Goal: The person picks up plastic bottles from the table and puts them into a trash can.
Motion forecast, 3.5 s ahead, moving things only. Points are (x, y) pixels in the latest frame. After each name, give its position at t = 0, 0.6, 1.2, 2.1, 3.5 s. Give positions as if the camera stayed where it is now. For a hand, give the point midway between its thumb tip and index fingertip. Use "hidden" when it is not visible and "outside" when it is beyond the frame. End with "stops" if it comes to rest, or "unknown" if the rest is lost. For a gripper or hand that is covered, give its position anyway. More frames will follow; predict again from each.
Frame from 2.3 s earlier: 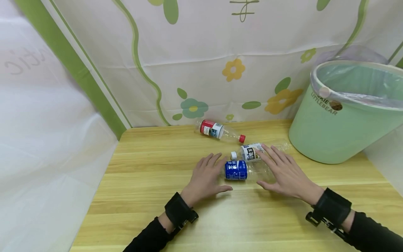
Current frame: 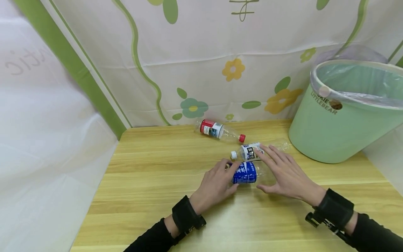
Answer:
blue-label plastic bottle: (252, 172) (254, 175) (255, 176) (255, 177) (290, 131)
left hand: (241, 175) (243, 177) (244, 179) (213, 160) unknown
right hand: (259, 170) (260, 173) (262, 178) (264, 179) (305, 133)

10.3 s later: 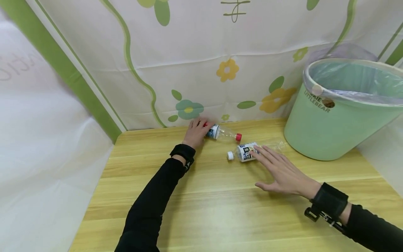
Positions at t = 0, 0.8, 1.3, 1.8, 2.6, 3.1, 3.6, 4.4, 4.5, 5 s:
red-label plastic bottle: (216, 132) (212, 130) (209, 126) (229, 131) (259, 149) (265, 155) (266, 157) (268, 157) stops
left hand: (208, 128) (205, 130) (202, 127) (221, 132) (250, 150) (254, 155) (252, 155) (203, 138) (200, 141) (198, 154)
right hand: (255, 170) (255, 169) (259, 157) (263, 147) (258, 151) (261, 156) (263, 158) (265, 159) stops

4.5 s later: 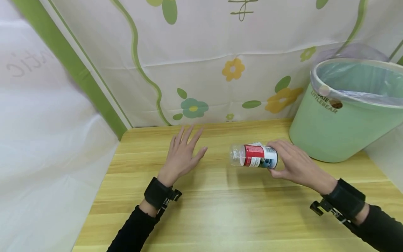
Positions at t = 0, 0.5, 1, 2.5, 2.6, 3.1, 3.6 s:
red-label plastic bottle: (273, 157) (273, 160) (274, 160) hidden hidden hidden (366, 82)
left hand: (205, 139) (202, 152) unknown

